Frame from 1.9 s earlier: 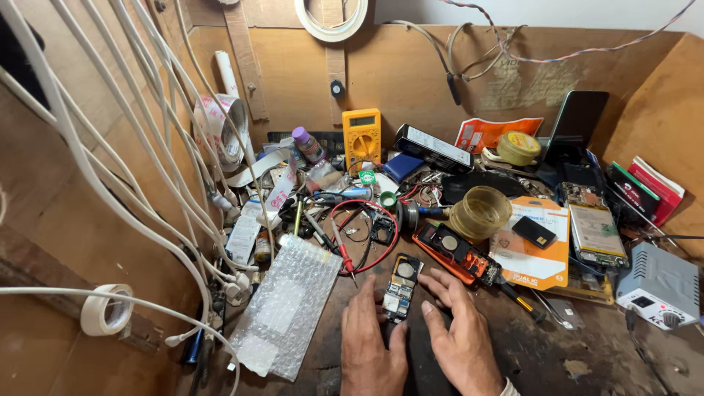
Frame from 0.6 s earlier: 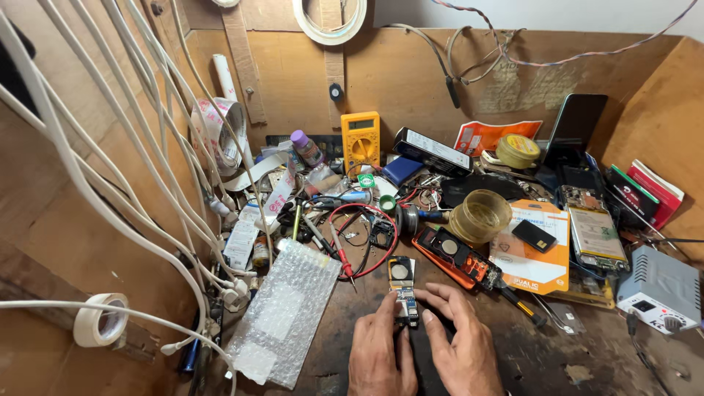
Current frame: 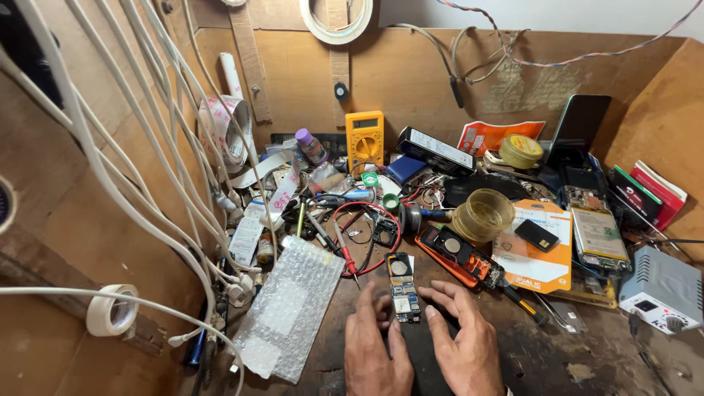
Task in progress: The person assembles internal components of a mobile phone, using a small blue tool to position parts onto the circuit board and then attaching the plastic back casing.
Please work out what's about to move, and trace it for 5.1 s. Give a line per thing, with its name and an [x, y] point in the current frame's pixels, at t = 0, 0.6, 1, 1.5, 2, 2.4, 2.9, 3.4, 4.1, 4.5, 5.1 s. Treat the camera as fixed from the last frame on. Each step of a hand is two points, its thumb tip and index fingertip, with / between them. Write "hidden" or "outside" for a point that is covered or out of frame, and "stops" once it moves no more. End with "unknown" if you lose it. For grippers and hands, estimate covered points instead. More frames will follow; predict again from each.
phone circuit board: [404, 287] [408, 289] [409, 289] [407, 327] stops
black plastic phone casing: [455, 250] [455, 250] [455, 250] [455, 250] [455, 250] [411, 256] [419, 255] [417, 257] [418, 267] stops
left hand: [393, 327]/[369, 284] [396, 329]/[381, 285] [399, 329]/[382, 285] [395, 331]/[379, 287] [390, 312]/[381, 281] [418, 278]/[417, 273] [422, 278]/[413, 262] [417, 284]/[415, 270] [418, 287]/[410, 273] stops
right hand: [430, 310]/[438, 286] [432, 310]/[440, 287] [434, 310]/[441, 288] [467, 282]/[488, 250] [464, 290]/[499, 259] [422, 295]/[451, 263] [434, 272]/[431, 277] [420, 272]/[417, 277] [441, 250]/[436, 256] [447, 252]/[441, 261] [446, 257]/[451, 261]

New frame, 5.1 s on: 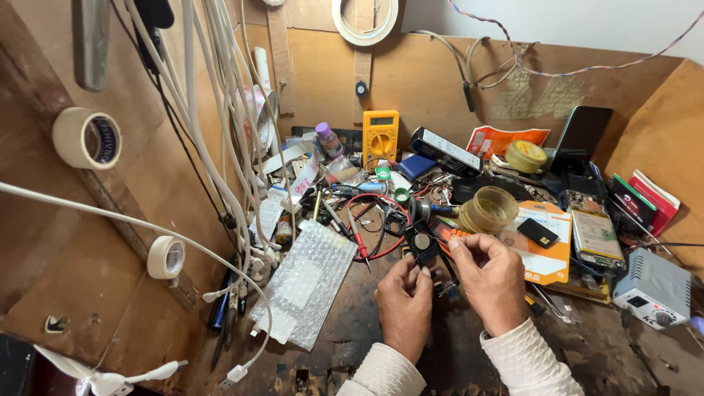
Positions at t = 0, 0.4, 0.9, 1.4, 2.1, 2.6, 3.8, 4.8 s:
phone circuit board: [438, 275] [438, 275] [423, 272] [436, 267] [436, 269] [435, 269] [428, 262] [428, 262]
black plastic phone casing: [427, 254] [371, 262] [383, 288] [399, 288] [402, 286] [401, 285] [402, 281] [417, 299]
left hand: [425, 270]/[418, 256] [369, 276]/[370, 266] [380, 297]/[382, 286] [396, 290]/[391, 284] [382, 281]/[378, 274] [388, 288]/[377, 262] [402, 289]/[383, 269] [410, 267]/[398, 234]
right hand: [455, 242]/[458, 247] [458, 249]/[459, 251] [411, 285]/[439, 282] [428, 286]/[457, 282] [431, 285]/[455, 279] [432, 289]/[455, 281] [415, 279]/[424, 276] [425, 255]/[430, 259]

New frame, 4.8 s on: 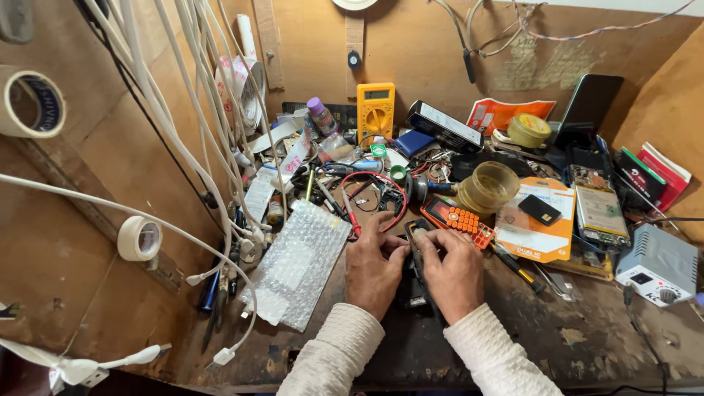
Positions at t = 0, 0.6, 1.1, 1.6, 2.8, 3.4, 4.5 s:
left hand: [404, 247]/[392, 213] [406, 245]/[388, 214] [405, 244]/[388, 214] [406, 251]/[390, 217] [402, 252]/[381, 222] [403, 249]/[381, 224] [406, 251]/[381, 229]
right hand: [419, 235]/[425, 239] [417, 248]/[418, 235] [416, 252]/[418, 241] [416, 251]/[421, 243] [416, 259]/[422, 256] [413, 255]/[419, 251] [430, 243]/[435, 248]

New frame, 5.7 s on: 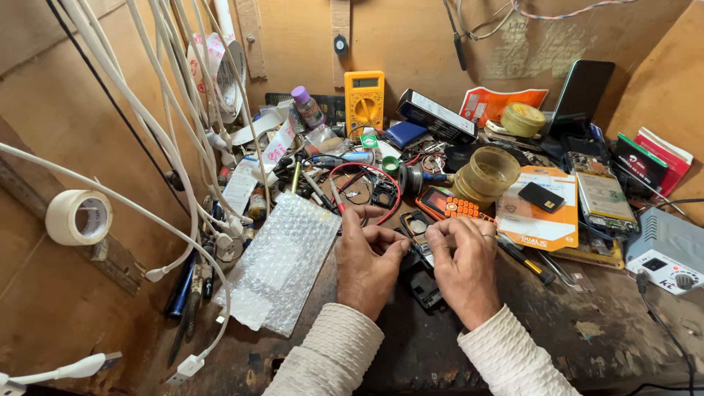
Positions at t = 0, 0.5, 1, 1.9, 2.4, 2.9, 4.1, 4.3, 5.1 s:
left hand: [406, 242]/[380, 214] [401, 232]/[375, 213] [402, 235]/[377, 212] [405, 234]/[373, 208] [405, 236]/[377, 210] [412, 241]/[393, 211] [420, 241]/[408, 232] [417, 241]/[402, 227] [418, 234]/[395, 208]
right hand: [427, 230]/[433, 236] [424, 234]/[429, 236] [419, 238]/[428, 238] [424, 236]/[432, 235] [419, 301]/[434, 284] [411, 311]/[423, 281] [460, 291]/[471, 276] [527, 290]/[529, 275] outside

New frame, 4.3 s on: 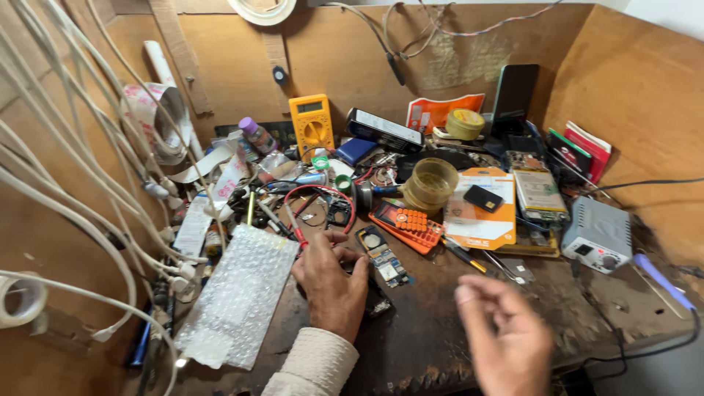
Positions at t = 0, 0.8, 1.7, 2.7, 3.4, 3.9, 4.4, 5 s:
black plastic phone casing: [373, 295] [369, 292] [360, 280] [359, 288] [358, 283] [361, 280] [360, 278] [371, 288]
blue-handled soldering iron: [659, 278] [659, 278] [676, 268] [439, 264] [445, 270] stops
left hand: [364, 260]/[349, 248] [365, 253]/[339, 232] [683, 299]/[665, 233] [344, 263]/[337, 259] [352, 263]/[345, 258] [353, 263]/[344, 258] [352, 265]/[346, 262] [366, 254]/[358, 253]
right hand: [464, 293]/[466, 279] [672, 284]/[657, 285] [698, 271]/[698, 288] [436, 262]/[431, 254] [442, 259]/[435, 259] stops

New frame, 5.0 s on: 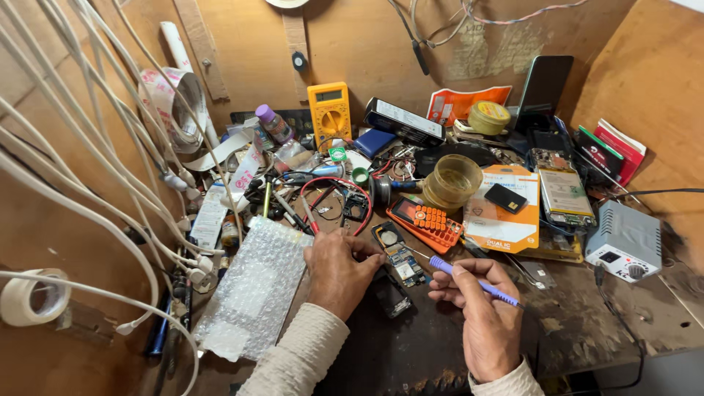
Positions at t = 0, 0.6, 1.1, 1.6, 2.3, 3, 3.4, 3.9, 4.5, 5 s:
blue-handled soldering iron: [470, 279] [471, 279] [473, 278] [476, 287] [459, 296] stops
right hand: [463, 268]/[457, 266] [463, 268]/[457, 266] [451, 273]/[450, 261] [450, 274]/[447, 262] [427, 284]/[429, 269] stops

